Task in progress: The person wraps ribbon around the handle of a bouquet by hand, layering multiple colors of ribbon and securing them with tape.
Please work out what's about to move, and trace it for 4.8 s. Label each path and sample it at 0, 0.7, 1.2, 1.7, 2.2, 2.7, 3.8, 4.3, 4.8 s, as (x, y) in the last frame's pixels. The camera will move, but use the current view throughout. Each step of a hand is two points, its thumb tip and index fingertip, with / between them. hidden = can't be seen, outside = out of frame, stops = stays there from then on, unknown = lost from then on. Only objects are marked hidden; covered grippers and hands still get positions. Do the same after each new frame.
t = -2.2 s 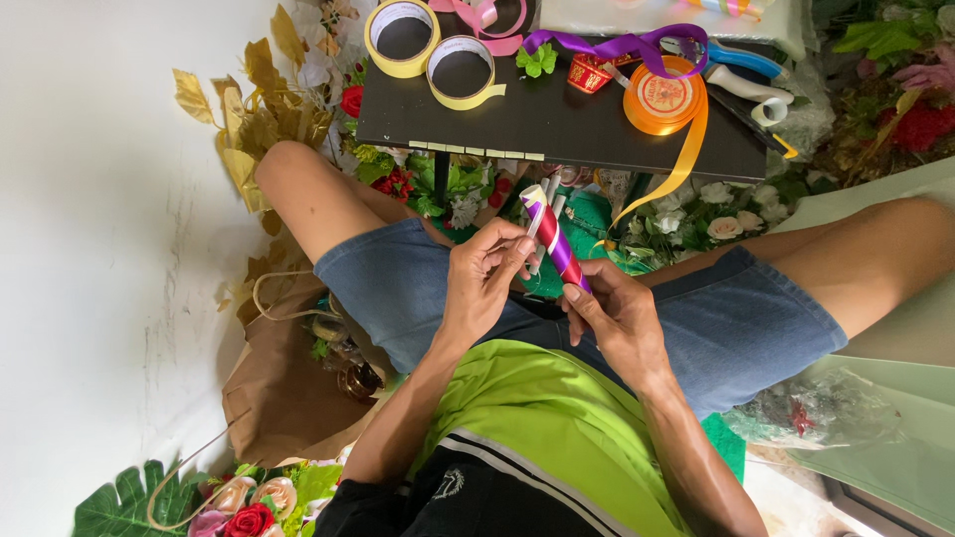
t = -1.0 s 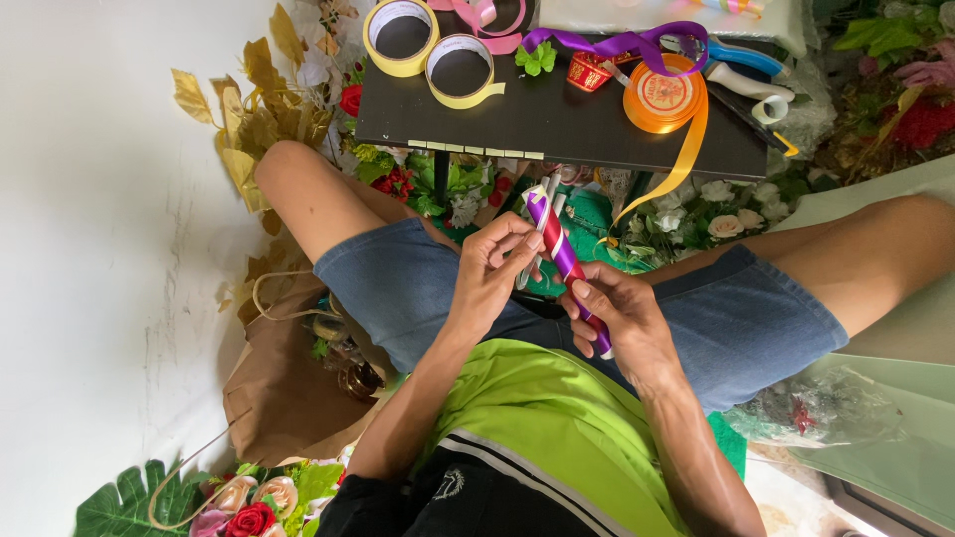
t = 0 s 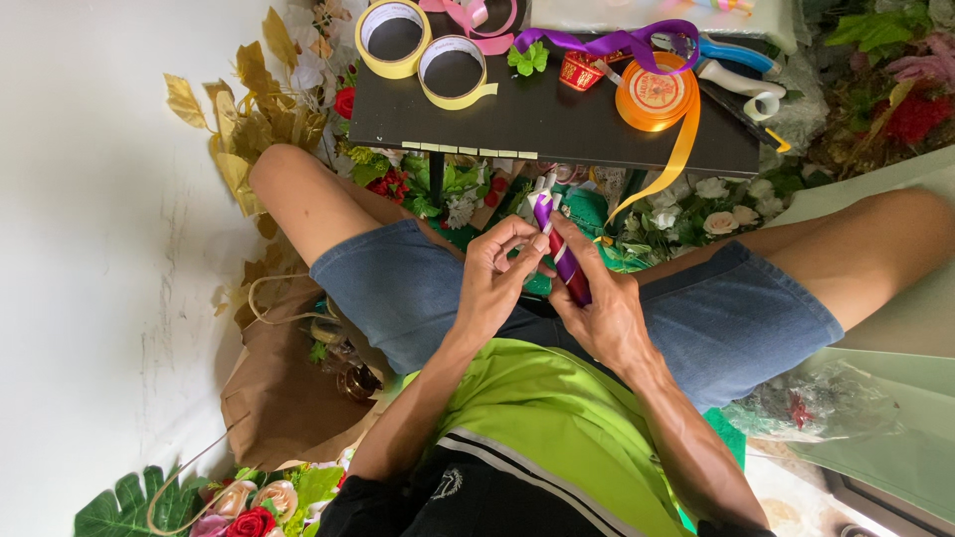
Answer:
purple and red ribbon-wrapped tube: (563, 254) (586, 269) (587, 274) (586, 269) (589, 273) (588, 275) (565, 225) (559, 252) (587, 207)
thin silver ribbon: (543, 236) (563, 232) (565, 233) (564, 232) (565, 233) (562, 238) (546, 228) (544, 250) (533, 240)
left hand: (548, 238)/(552, 252) (558, 248)/(559, 260) (558, 250)/(561, 260) (555, 250)/(557, 259) (555, 247)/(560, 258) (560, 245)/(560, 259) (533, 237)/(541, 224) (552, 250)/(547, 262) (521, 224)/(517, 256)
right hand: (561, 280)/(557, 221) (569, 272)/(581, 202) (569, 275)/(581, 203) (567, 271)/(581, 203) (572, 274)/(579, 203) (575, 273)/(575, 204) (560, 236)/(569, 184) (570, 265)/(544, 205) (588, 238)/(578, 222)

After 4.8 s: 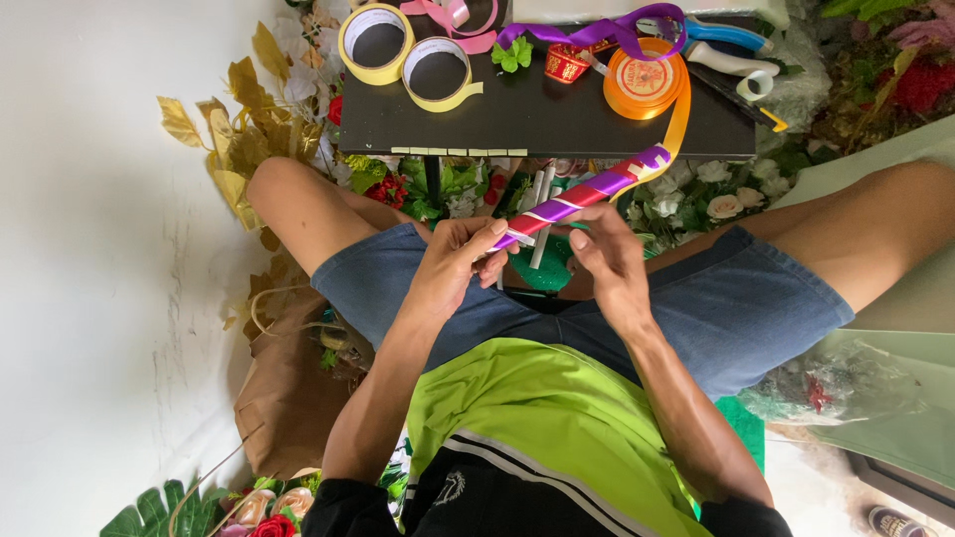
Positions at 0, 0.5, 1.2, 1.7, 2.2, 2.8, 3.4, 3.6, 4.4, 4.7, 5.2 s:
purple and red ribbon-wrapped tube: (575, 200) (567, 189) (578, 202) (588, 205) (601, 216) (624, 221) (600, 195) (587, 189) (575, 199) (576, 202) (579, 210)
thin silver ribbon: (522, 237) (540, 238) (556, 240) (565, 243) (574, 253) (607, 249) (590, 217) (575, 225) (583, 226) stops
left hand: (509, 221)/(507, 253) (502, 218)/(502, 246) (510, 225)/(510, 263) (511, 237)/(533, 273) (504, 245)/(536, 287) (545, 250)/(553, 293) (557, 248)/(557, 209) (551, 244)/(550, 207) (553, 256)/(557, 220) (553, 258)/(567, 227) (557, 264)/(575, 239)
right hand: (578, 231)/(567, 215) (564, 244)/(563, 250) (589, 241)/(591, 249) (591, 243)/(597, 254) (591, 243)/(597, 249) (624, 238)/(622, 214) (588, 221)/(581, 214) (592, 223)/(583, 224) (613, 221)/(607, 224) stops

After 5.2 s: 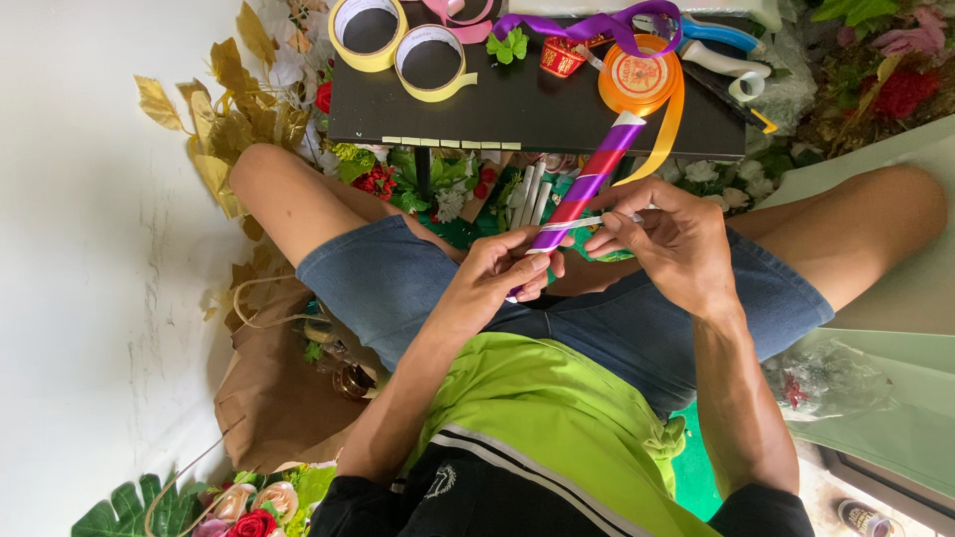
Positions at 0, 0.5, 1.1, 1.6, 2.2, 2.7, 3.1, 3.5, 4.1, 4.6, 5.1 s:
purple and red ribbon-wrapped tube: (575, 204) (576, 212) (580, 216) (587, 225) (593, 209) (572, 194) (562, 200) (561, 208) (562, 222) (563, 233) (562, 241)
thin silver ribbon: (580, 222) (583, 225) (586, 227) (592, 236) (588, 218) (578, 212) (593, 210) (595, 209) (597, 211) (598, 214) (602, 218)
left hand: (551, 259)/(570, 234) (549, 265)/(569, 246) (544, 270)/(572, 260) (541, 274)/(571, 280) (572, 254)/(560, 196) (544, 230)/(555, 186) (547, 236)/(552, 188) (547, 246)/(553, 194) (551, 256)/(561, 203) (552, 263)/(568, 218) (544, 268)/(574, 239)
right hand: (608, 216)/(603, 220) (610, 220)/(604, 223) (607, 220)/(603, 228) (607, 229)/(606, 237) (593, 221)/(593, 224) (602, 212)/(593, 214) (637, 209)/(627, 210) (636, 205)/(625, 205) (633, 204)/(621, 204) (633, 206)/(623, 206) (627, 209)/(619, 213)

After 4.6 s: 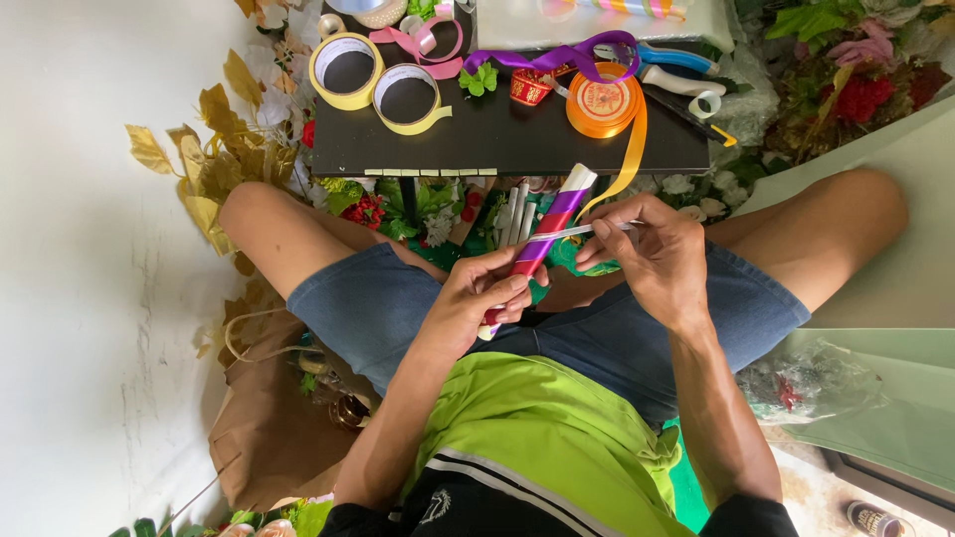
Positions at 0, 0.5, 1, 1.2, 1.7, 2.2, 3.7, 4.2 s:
purple and red ribbon-wrapped tube: (537, 251) (537, 259) (538, 264) (542, 275) (548, 269) (529, 246) (514, 261) (517, 271)
thin silver ribbon: (569, 231) (571, 235) (571, 238) (573, 247) (577, 244) (558, 230) (567, 211) (572, 212)
left hand: (529, 280)/(542, 236) (521, 286)/(549, 256) (518, 287)/(553, 271) (520, 295)/(561, 284) (515, 281)/(552, 255) (531, 248)/(545, 210) (528, 263)/(533, 213) (532, 270)/(541, 225)
right hand: (600, 222)/(591, 223) (594, 225)/(586, 229) (593, 229)/(586, 234) (595, 234)/(593, 240) (594, 237)/(592, 244) (558, 231)/(556, 237) (604, 203)/(596, 211) (604, 203)/(597, 210)

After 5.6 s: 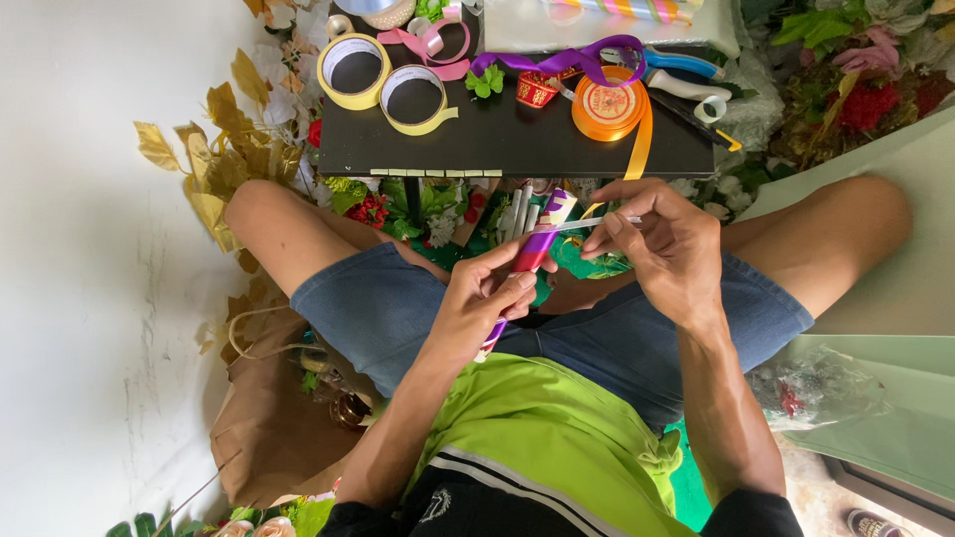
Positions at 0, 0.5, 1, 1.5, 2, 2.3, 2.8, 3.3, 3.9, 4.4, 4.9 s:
purple and red ribbon-wrapped tube: (522, 273) (525, 284) (533, 296) (530, 283) (535, 301) (542, 315) (549, 335) (547, 275) (523, 317) (521, 320) (500, 322)
thin silver ribbon: (577, 224) (579, 225) (587, 230) (582, 231) (589, 231) (592, 246) (597, 249) (569, 256) (551, 250) (540, 257) (525, 263)
left hand: (538, 277)/(545, 228) (536, 285)/(557, 247) (534, 296)/(568, 267) (534, 288)/(557, 250) (532, 298)/(575, 275) (533, 304)/(574, 302) (538, 312)/(599, 329) (551, 268)/(559, 236) (532, 257)/(558, 263) (531, 262)/(553, 275) (525, 264)/(538, 289)
right hand: (611, 215)/(604, 221) (607, 214)/(599, 220) (606, 221)/(599, 228) (614, 223)/(606, 231) (608, 223)/(601, 231) (610, 232)/(605, 240) (604, 243)/(605, 257) (562, 263)/(562, 267) (570, 264)/(568, 258) (548, 260)/(545, 251) (532, 257)/(522, 267)

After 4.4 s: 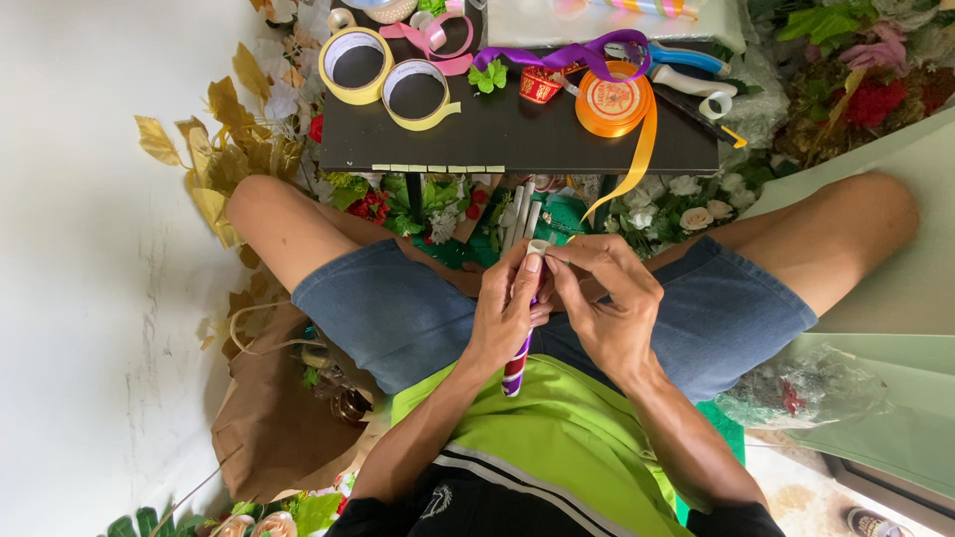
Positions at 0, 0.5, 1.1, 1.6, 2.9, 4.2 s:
purple and red ribbon-wrapped tube: (524, 316) (502, 318) (460, 295) (456, 289) (474, 287) (467, 293)
thin silver ribbon: (543, 254) (528, 259) (460, 299) (456, 294) (476, 292) (469, 297)
small piece of masking tape: (495, 169) (495, 169) (491, 166) (496, 158) (487, 226) (473, 232)
left hand: (534, 258)/(556, 271) (528, 260)/(541, 285) (459, 228)/(488, 239) (456, 228)/(482, 236) (469, 236)/(494, 232) (463, 236)/(492, 253)
right hand: (552, 256)/(548, 247) (535, 253)/(525, 263) (496, 170)/(494, 176) (496, 162)/(496, 172) (483, 227)/(489, 232) (478, 228)/(484, 212)

